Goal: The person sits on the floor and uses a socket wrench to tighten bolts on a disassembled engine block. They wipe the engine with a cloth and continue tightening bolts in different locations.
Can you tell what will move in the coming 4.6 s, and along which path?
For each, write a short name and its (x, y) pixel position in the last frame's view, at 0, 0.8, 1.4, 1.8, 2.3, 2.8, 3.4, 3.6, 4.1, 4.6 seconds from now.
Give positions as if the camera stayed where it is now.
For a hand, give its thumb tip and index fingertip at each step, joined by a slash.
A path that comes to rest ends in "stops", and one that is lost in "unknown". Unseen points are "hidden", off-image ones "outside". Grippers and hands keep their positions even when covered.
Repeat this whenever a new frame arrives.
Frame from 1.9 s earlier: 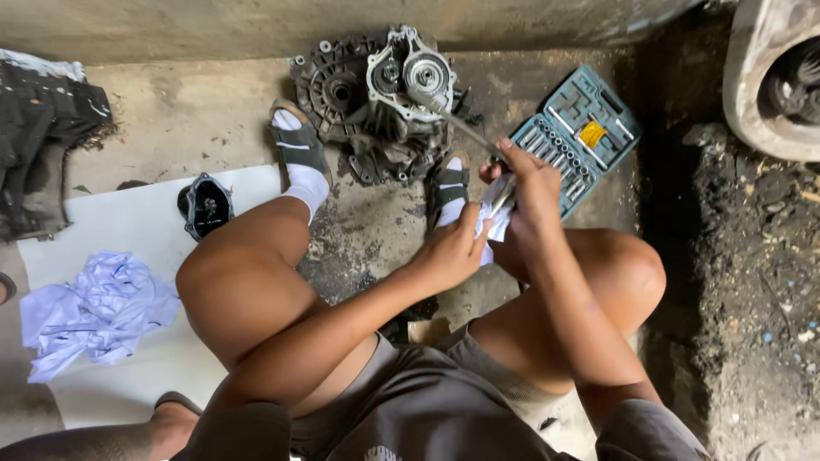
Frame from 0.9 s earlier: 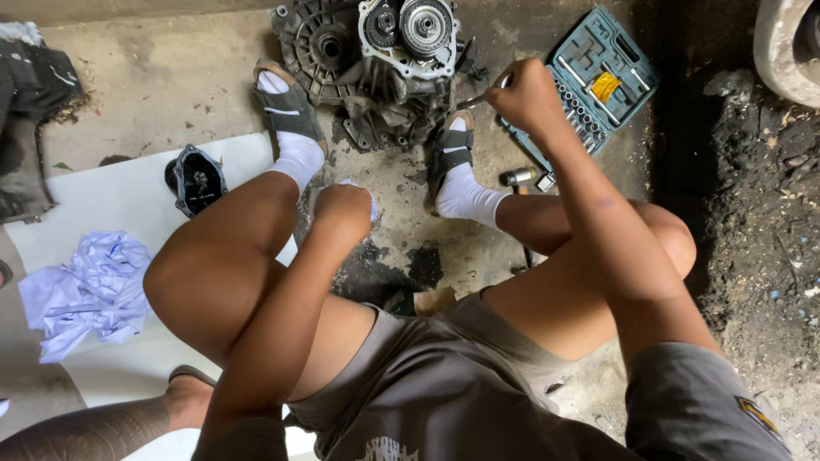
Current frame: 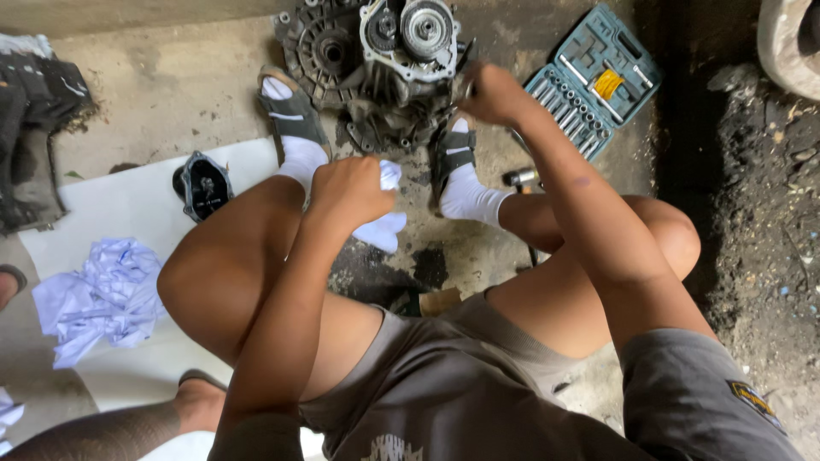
steel ratchet wrench: (464, 90) (432, 132) (354, 99) (374, 121) (385, 123) (391, 128) (398, 133) (401, 139) (409, 149) (416, 150)
small white cloth: (382, 215) (457, 175) (358, 167) (379, 185) (385, 188) (387, 191) (390, 194) (392, 197) (394, 199) (400, 202)
left hand: (383, 193)/(373, 187) (419, 156)/(439, 155) (362, 157)/(370, 170) (379, 167)/(388, 182) (388, 172)/(393, 187) (391, 177)/(397, 197) (394, 180)/(400, 201) (396, 183)/(402, 203) (400, 192)/(402, 213) (410, 195)/(409, 213)
right hand: (455, 101)/(467, 92) (430, 201)/(454, 147) (438, 108)/(447, 115) (442, 120)/(445, 111) (446, 118)/(446, 108) (437, 112)/(447, 106) stops

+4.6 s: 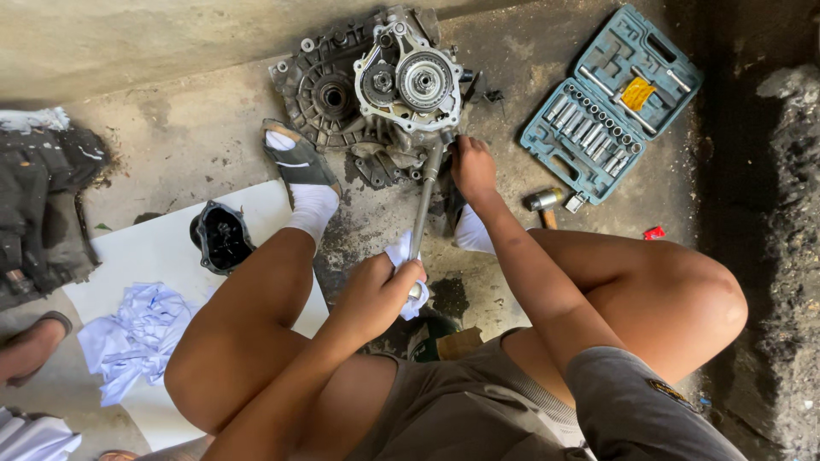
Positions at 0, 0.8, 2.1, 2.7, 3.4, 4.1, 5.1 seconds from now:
left hand: (416, 268)/(418, 279) (426, 265)/(421, 283) (403, 263)/(410, 274) (403, 255)/(409, 271) (400, 260)/(408, 275) stops

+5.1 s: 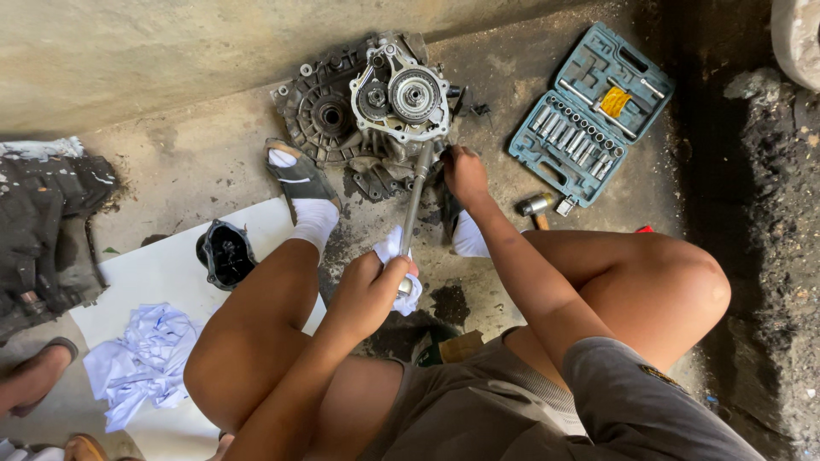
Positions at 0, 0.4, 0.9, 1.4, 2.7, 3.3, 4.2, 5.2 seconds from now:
steel ratchet wrench: (411, 218) (411, 217) (417, 221) (448, 296) (457, 189) (413, 168) (456, 209) (458, 146)
small white cloth: (400, 269) (400, 270) (410, 268) (441, 262) (413, 282) (386, 252) (457, 294) (413, 259)
steel socket extension: (443, 152) (444, 154) (455, 204) hidden hidden hidden hidden hidden
left hand: (402, 261)/(410, 274) (402, 263)/(410, 277) (407, 260)/(419, 278) (445, 264)/(443, 264) (420, 268)/(415, 271) (398, 208)/(387, 221) (465, 231)/(469, 224) (417, 225)/(409, 224)
right hand: (440, 151)/(447, 147) (435, 158)/(447, 147) (464, 185)/(455, 189) (457, 240)/(450, 239) (433, 126)/(431, 148) (439, 114)/(432, 127) (417, 155)/(427, 153) (424, 150)/(455, 134)

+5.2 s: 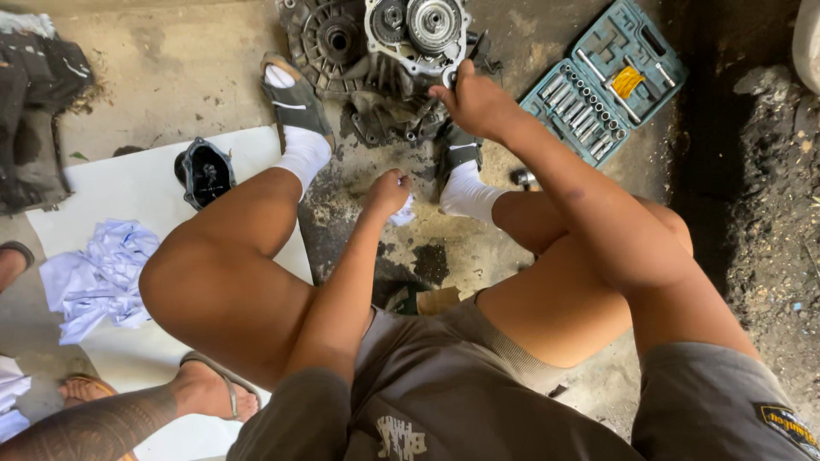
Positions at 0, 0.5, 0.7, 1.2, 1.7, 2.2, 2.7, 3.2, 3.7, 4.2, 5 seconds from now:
steel ratchet wrench: (468, 92) (467, 85) (466, 82) (464, 88) (446, 114) (493, 99) (488, 110) (451, 106) (441, 110) (480, 72) (446, 129)
small white cloth: (402, 210) (223, 231) (113, 231) hidden hidden hidden hidden hidden hidden hidden hidden
left hand: (411, 175)/(403, 174) (181, 237)/(142, 228) (147, 259)/(129, 265) (215, 154)/(200, 133) (428, 105)/(426, 100) (431, 103)/(425, 99) (432, 110)/(426, 104) (422, 107)/(422, 101) (420, 111)/(416, 108) (424, 112)/(417, 107) (427, 112)/(431, 98)
right hand: (432, 91)/(467, 81) (437, 87)/(469, 74) (435, 88)/(468, 76) (431, 86)/(451, 97) (425, 100)/(457, 91) (440, 102)/(445, 74) (448, 111)/(437, 81) (419, 117)/(439, 92) (430, 116)/(436, 95) (437, 108)/(431, 90) (438, 119)/(443, 104)

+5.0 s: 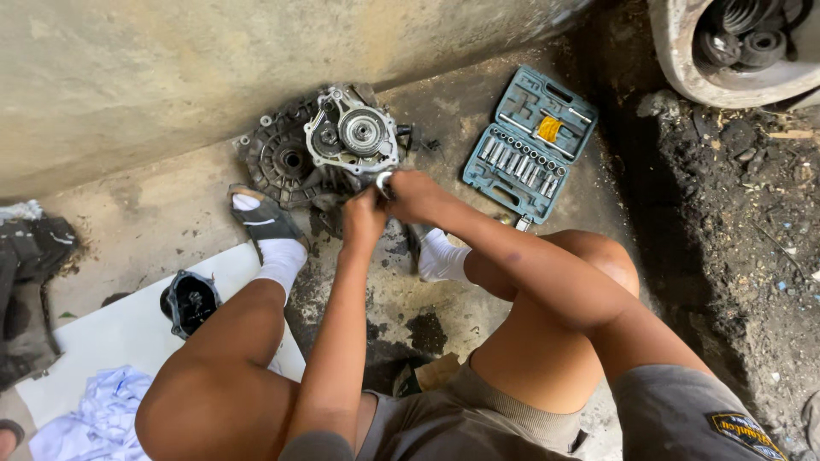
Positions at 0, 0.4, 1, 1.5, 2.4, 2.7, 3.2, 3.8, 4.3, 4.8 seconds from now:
steel ratchet wrench: (401, 211) (424, 151) (410, 140) (426, 155) (413, 146) (398, 232) (397, 188) (427, 177) (409, 140) (396, 217)
right hand: (390, 205)/(392, 191) (401, 184)/(387, 173) (397, 179)/(382, 172) (403, 192)/(391, 182) (399, 181)/(386, 169) (389, 212)/(399, 190) (402, 188)/(397, 162) (398, 189)/(385, 167) (391, 189)/(382, 182) (387, 211)/(390, 184)

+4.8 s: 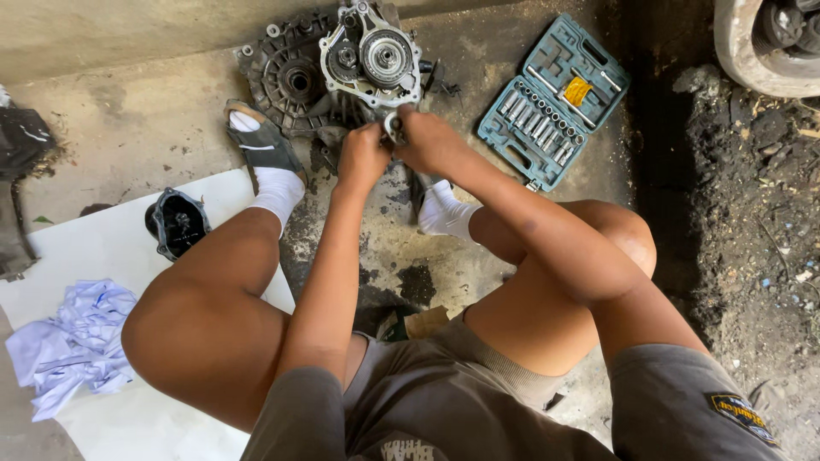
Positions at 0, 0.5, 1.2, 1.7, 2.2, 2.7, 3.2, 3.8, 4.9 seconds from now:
steel ratchet wrench: (406, 160) (414, 167) (413, 170) (456, 119) (444, 75) (408, 126) (412, 170) (465, 93) (307, 209)
left hand: (388, 139)/(388, 131) (396, 142)/(396, 133) (398, 132)/(396, 127) (403, 125)/(400, 123) (404, 131)/(400, 123) (398, 130)/(392, 126) (395, 131)/(397, 123) (379, 170)/(376, 164) (319, 210)/(334, 226)
right hand: (399, 151)/(406, 122) (409, 153)/(414, 141) (401, 147)/(407, 128) (430, 124)/(410, 86) (419, 119)/(399, 101) (424, 134)/(407, 101) (402, 146)/(412, 122) (445, 119)/(413, 105) (380, 283)/(372, 271)

